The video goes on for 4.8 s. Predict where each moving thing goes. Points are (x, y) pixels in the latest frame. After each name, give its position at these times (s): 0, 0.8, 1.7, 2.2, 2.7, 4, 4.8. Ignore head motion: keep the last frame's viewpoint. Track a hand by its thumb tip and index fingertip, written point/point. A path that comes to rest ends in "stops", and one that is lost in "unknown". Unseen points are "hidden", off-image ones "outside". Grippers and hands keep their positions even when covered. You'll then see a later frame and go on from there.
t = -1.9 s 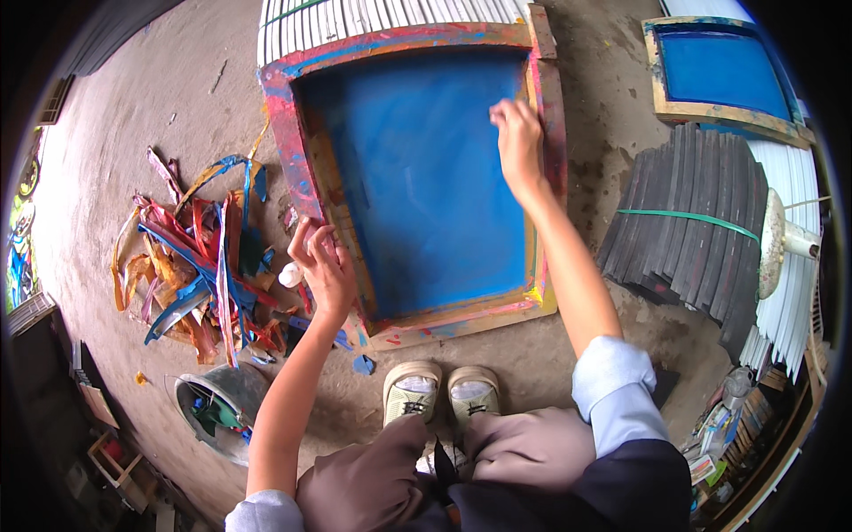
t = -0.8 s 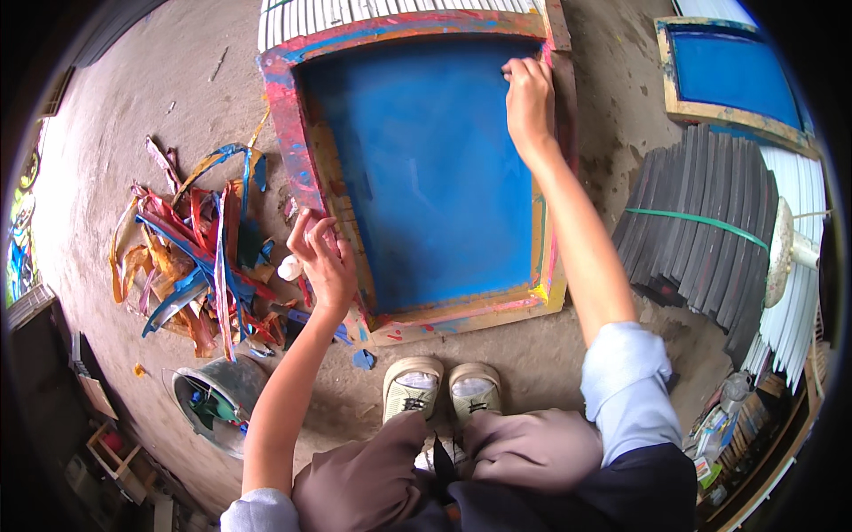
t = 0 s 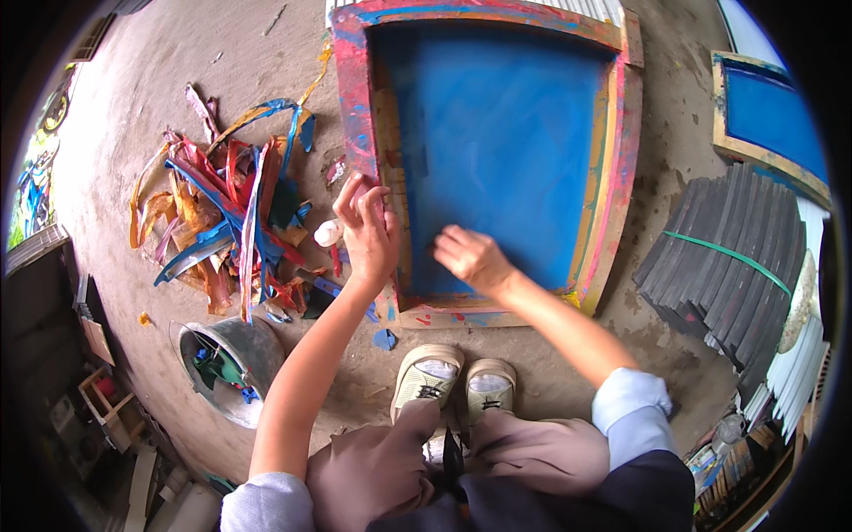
small dark green rag: (437, 242) hidden (470, 67) (487, 85) (504, 103) (493, 220) (499, 241)
small white plastic bottle: (329, 233) (329, 233) (329, 233) (329, 233) (329, 233) (336, 228) (459, 245)
left hand: (387, 207)/(381, 186) (391, 207)/(390, 189) (394, 209)/(393, 189) (387, 210)/(382, 191) (387, 209)/(385, 188) (357, 246)/(316, 217) (457, 268)/(445, 237)
right hand: (449, 237)/(444, 237) (463, 159)/(455, 124) (476, 116)/(470, 83) (513, 128)/(512, 96) (506, 144)/(504, 112) (513, 202)/(510, 200) (510, 237)/(504, 229)

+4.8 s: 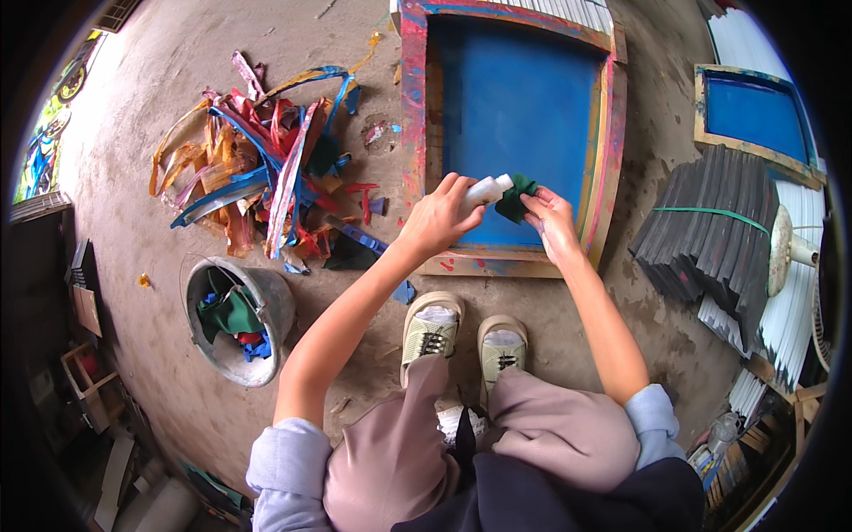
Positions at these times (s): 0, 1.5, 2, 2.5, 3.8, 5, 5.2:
small dark green rag: (515, 198) (455, 207) (458, 225) (466, 226) (481, 208) (563, 144) (565, 148)
small white plastic bottle: (485, 192) (361, 190) stops
left hand: (482, 210)/(471, 186) (374, 195)/(361, 179) (371, 197)/(360, 172) (428, 191)/(434, 160) (422, 192)/(435, 167) stops
right hand: (524, 194)/(518, 189) (474, 212)/(456, 189) (477, 233)/(454, 219) (487, 234)/(461, 221) (497, 232)/(488, 195) (549, 172)/(568, 141) (562, 163)/(569, 145)

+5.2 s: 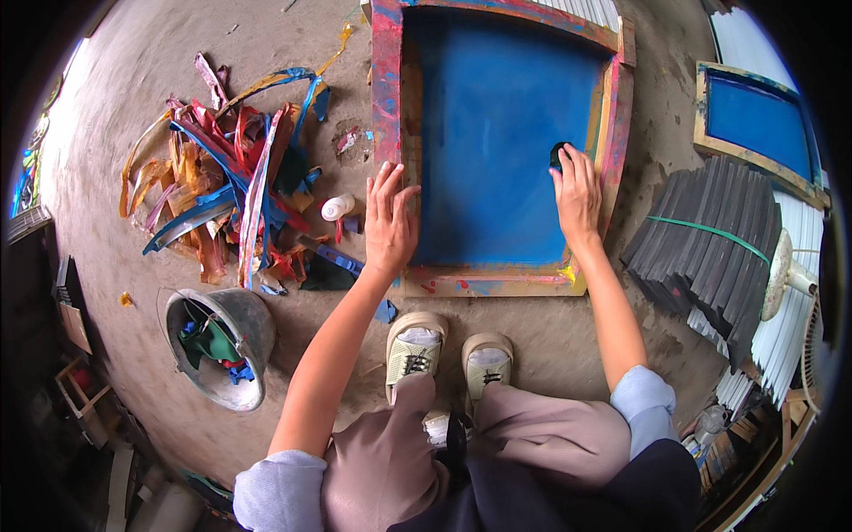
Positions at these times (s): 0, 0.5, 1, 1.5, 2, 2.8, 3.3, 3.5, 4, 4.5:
small dark green rag: (558, 156) (521, 207) (532, 180) (523, 190) (512, 222) (520, 198) (500, 225) (498, 215) (539, 186) (547, 192)
left hand: (400, 210)/(415, 186) (403, 208)/(419, 187) (401, 209)/(418, 193) (402, 209)/(418, 198) stops
right hand: (554, 171)/(563, 153) (524, 210)/(518, 209) (527, 186)/(528, 185) (529, 203)/(527, 198) (520, 222)/(511, 218) (522, 203)/(516, 202) (517, 214)/(512, 219) (513, 213)/(510, 215) (544, 191)/(538, 189) (554, 191)/(546, 188)

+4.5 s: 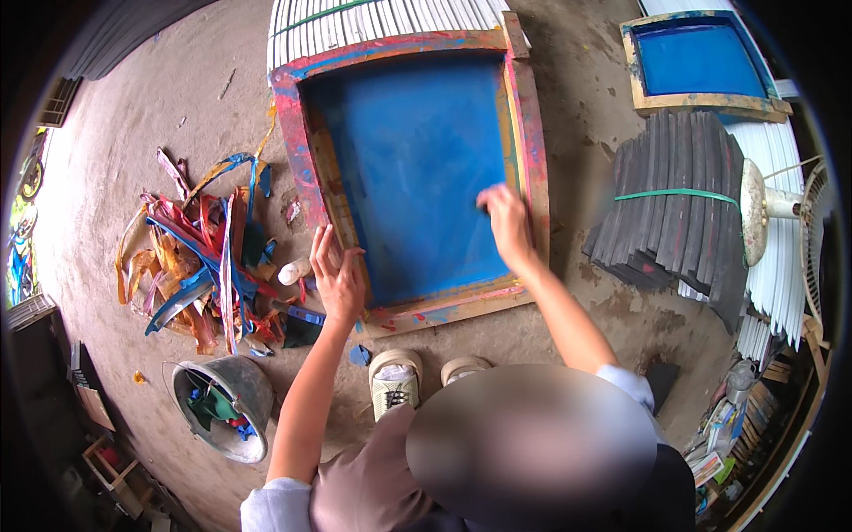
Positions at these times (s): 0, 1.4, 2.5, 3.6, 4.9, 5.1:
small dark green rag: (482, 207) (472, 107) (479, 224) (474, 136) (450, 147) (512, 116)
right hand: (488, 204)/(480, 204) (484, 114)/(476, 111) (489, 219)/(481, 221) (484, 138)/(476, 135) (408, 189)/(417, 145) (463, 135)/(482, 102)

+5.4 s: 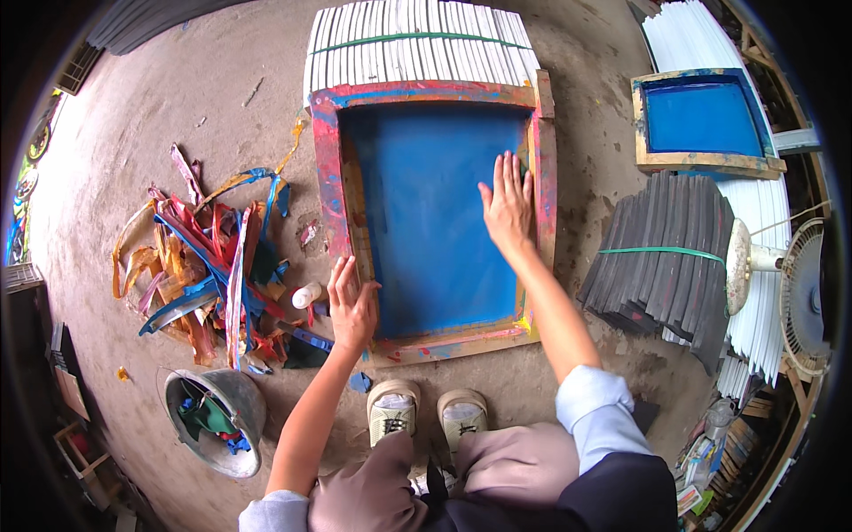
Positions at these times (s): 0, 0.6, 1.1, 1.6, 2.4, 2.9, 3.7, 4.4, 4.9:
small dark green rag: (492, 212) (435, 275) (419, 287) (403, 299) (478, 283) hidden hidden (444, 310) (455, 266)
right hand: (481, 185)/(501, 157) (418, 329)/(405, 295) (377, 281)/(368, 242) (429, 316)/(406, 302) (497, 291)/(478, 277) (458, 321)/(449, 318) (443, 318)/(438, 316) (444, 307)/(444, 306) (459, 266)/(456, 265)

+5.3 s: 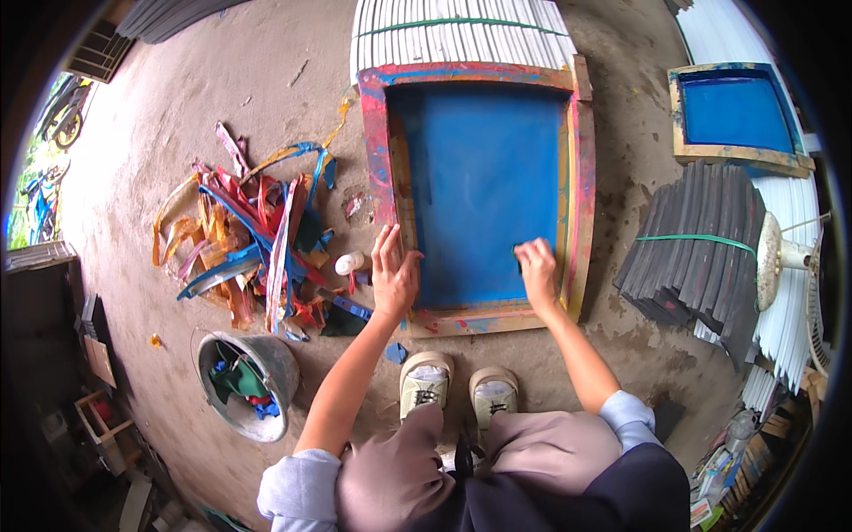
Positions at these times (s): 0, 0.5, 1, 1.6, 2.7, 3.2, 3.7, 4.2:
small dark green rag: (518, 254) (533, 274) (515, 269) hidden (452, 298) stops
blue cloth scrap: (266, 410) (266, 410) (266, 410) (266, 410) (266, 410) (273, 406) (225, 403) (277, 381)
left hand: (409, 262)/(418, 255) (410, 261)/(419, 256) (412, 261)/(418, 256) (418, 276)/(419, 259) (224, 375)/(220, 365) (266, 398)/(269, 394) (229, 396)/(225, 383) (270, 349)/(270, 342)
right hand: (520, 253)/(519, 252) (533, 282)/(530, 277) (519, 269)/(515, 270) (464, 294)/(457, 295) (283, 234)/(274, 227) (291, 387)/(286, 378) (228, 372)/(224, 366) (374, 295)/(371, 283)

